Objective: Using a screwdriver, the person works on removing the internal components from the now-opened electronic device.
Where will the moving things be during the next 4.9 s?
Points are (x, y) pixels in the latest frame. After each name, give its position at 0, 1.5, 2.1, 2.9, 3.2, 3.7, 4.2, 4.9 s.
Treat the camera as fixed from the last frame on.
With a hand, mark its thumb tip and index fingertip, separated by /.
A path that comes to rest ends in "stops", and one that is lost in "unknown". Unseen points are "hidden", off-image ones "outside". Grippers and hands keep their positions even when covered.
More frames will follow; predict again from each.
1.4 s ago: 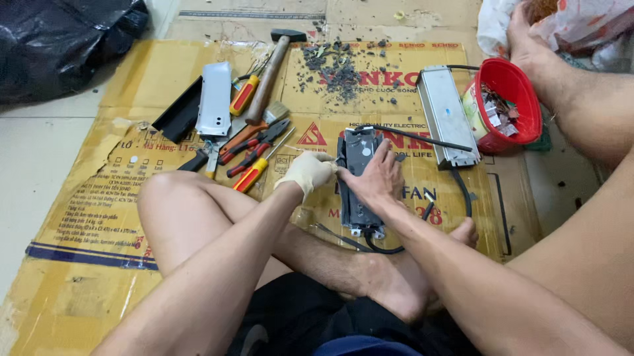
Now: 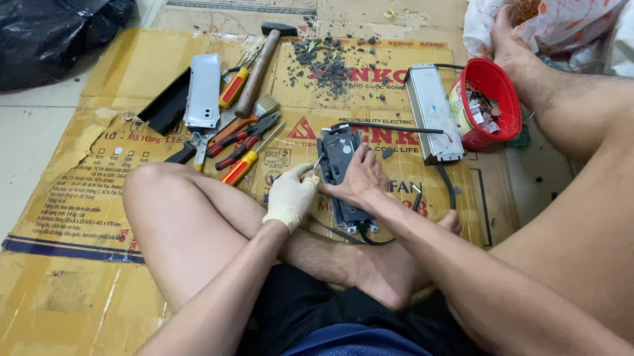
black opened electronic device with cables: (347, 180) (355, 176) (353, 162) (381, 180) (381, 180) (381, 180) (381, 175) (383, 175)
small wooden-handled screwdriver: (315, 170) (286, 183) (271, 177) (268, 166) (270, 168) stops
red and black pliers: (246, 139) (241, 133) (239, 152) stops
silver metal power supply: (434, 114) (434, 114) (434, 114) (433, 112) (429, 85) stops
left hand: (311, 172)/(314, 167) (243, 160)/(225, 149) (280, 190)/(270, 187) (277, 180)/(262, 180) (278, 182)/(264, 184) (331, 226)/(323, 213) (336, 215)/(324, 200) (351, 224)/(358, 224)
right hand: (318, 187)/(364, 143) (348, 202)/(358, 155) (352, 190)/(348, 136) (426, 157)/(465, 142) (421, 130)/(452, 107) (412, 132)/(432, 118) (349, 198)/(363, 151) (338, 200)/(355, 149)

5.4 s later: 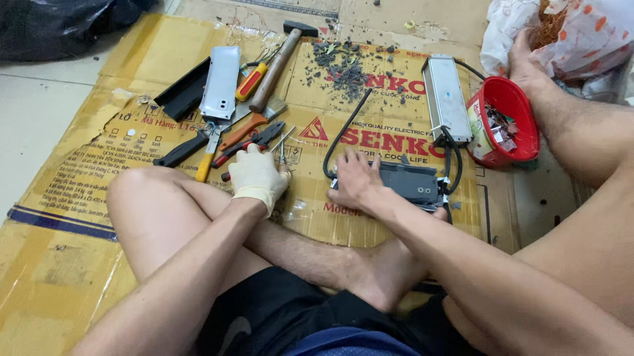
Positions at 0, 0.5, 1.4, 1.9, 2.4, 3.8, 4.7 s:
small wooden-handled screwdriver: (282, 161) (277, 152) (276, 151) (283, 163) (283, 162) (266, 127) hidden
yellow and red screwdriver with long shaft: (263, 158) (283, 169) (276, 156) (287, 167) (287, 164) (268, 172) (268, 172)
left hand: (287, 168)/(268, 163) (293, 178)/(285, 173) (272, 151)/(257, 159) (284, 167)/(266, 166) (283, 163)/(267, 165) (263, 141)/(254, 147) (251, 143)/(254, 144)
right hand: (329, 194)/(339, 160) (327, 181)/(328, 174) (330, 178)/(329, 172) (326, 179)/(334, 173) stops

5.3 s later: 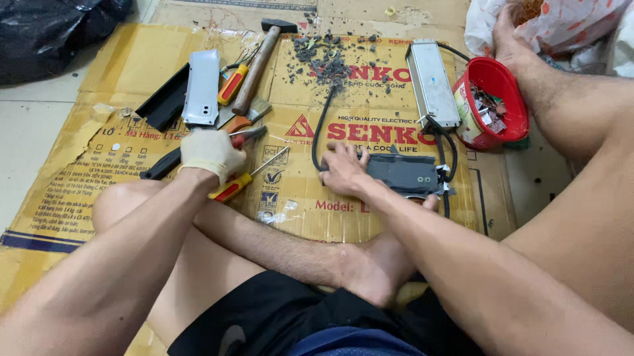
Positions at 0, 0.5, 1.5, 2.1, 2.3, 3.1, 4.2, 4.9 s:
black opened electronic device with cables: (388, 172) (390, 172) (397, 148) (398, 163) (394, 165) (403, 161) (407, 161) (411, 156)
red and black pliers: (238, 140) (307, 183) (339, 158) (332, 160) (337, 161) (328, 177) (353, 180) (363, 154)
left hand: (245, 152)/(225, 149) (325, 198)/(317, 203) (351, 168)/(348, 170) (326, 170)/(311, 174) (326, 165)/(316, 182) (302, 157)/(324, 204) (340, 172)/(350, 186) (357, 171)/(349, 191)
right hand: (321, 177)/(324, 168) (356, 196)/(362, 152) (362, 163)/(375, 120) (347, 157)/(368, 143) (316, 156)/(322, 184) (334, 144)/(319, 161) (318, 153)/(344, 180) (334, 163)/(319, 165)

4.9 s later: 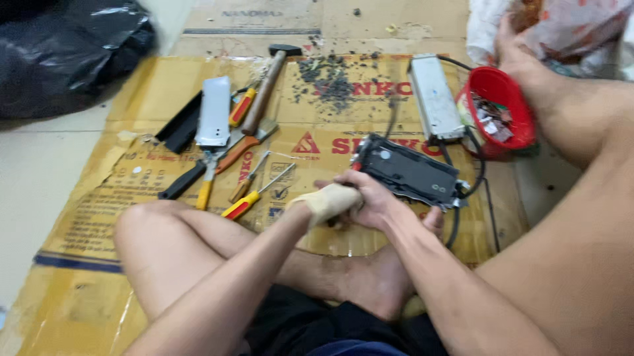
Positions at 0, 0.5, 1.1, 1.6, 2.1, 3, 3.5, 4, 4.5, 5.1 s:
black opened electronic device with cables: (408, 173) (364, 174) (364, 174) (365, 169) (381, 176) (368, 184) (364, 185) (365, 185) (373, 186) (381, 190)
red and black pliers: (352, 176) (333, 199) (334, 197) (326, 198) (338, 192) (330, 209) (305, 197) (256, 157) (207, 166) (204, 167)
left hand: (353, 191)/(348, 210) (325, 197)/(368, 194) (337, 186)/(357, 188) (325, 195)/(340, 197) (354, 191)/(359, 211) (351, 211)/(335, 221) (305, 215)/(316, 203) (256, 172)/(252, 160) (221, 162)/(218, 165) (265, 197)/(261, 194)
right hand: (333, 183)/(320, 185) (316, 180)/(332, 192) (328, 178)/(325, 187) (306, 177)/(325, 195) (329, 154)/(327, 187) (320, 185)/(320, 203) (364, 171)/(368, 158) (319, 162)/(319, 157) (339, 186)/(350, 172) (347, 196)/(357, 169)

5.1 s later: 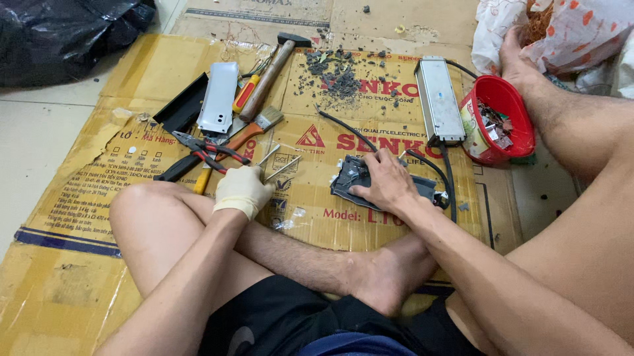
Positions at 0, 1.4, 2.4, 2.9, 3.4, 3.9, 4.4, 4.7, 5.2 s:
black opened electronic device with cables: (386, 186) (385, 197) (382, 201) stops
yellow and red screwdriver with long shaft: (266, 179) (263, 172) (257, 168) stops
left hand: (269, 185)/(264, 182) (258, 170)/(246, 170) (336, 174)/(340, 180) (324, 184)/(326, 185) (323, 195)/(326, 180) (338, 184)/(333, 183) (332, 198)/(336, 196) (328, 181)/(321, 187) (322, 198)/(321, 190)
right hand: (352, 190)/(363, 164) (348, 207)/(367, 175) (343, 205)/(364, 179) (344, 210)/(363, 183) (344, 207)/(364, 181) (340, 205)/(362, 182) stops

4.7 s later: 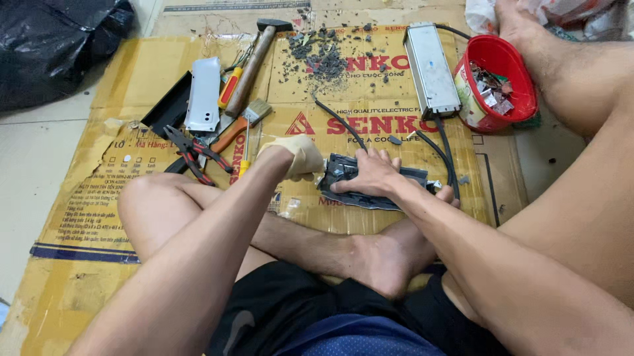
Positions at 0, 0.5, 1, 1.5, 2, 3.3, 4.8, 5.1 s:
left hand: (316, 169)/(310, 175) (313, 186)/(312, 178) (338, 166)/(331, 151) (336, 176)/(333, 176) (332, 188)/(334, 177) (324, 183)/(325, 175) (335, 197)/(331, 197) (325, 188)/(330, 184)
right hand: (331, 189)/(357, 163) (330, 191)/(357, 165) (331, 190)/(357, 164) (336, 185)/(357, 161) (334, 184)/(352, 151) (330, 160)/(329, 152) (340, 202)/(350, 169) (337, 202)/(349, 168)

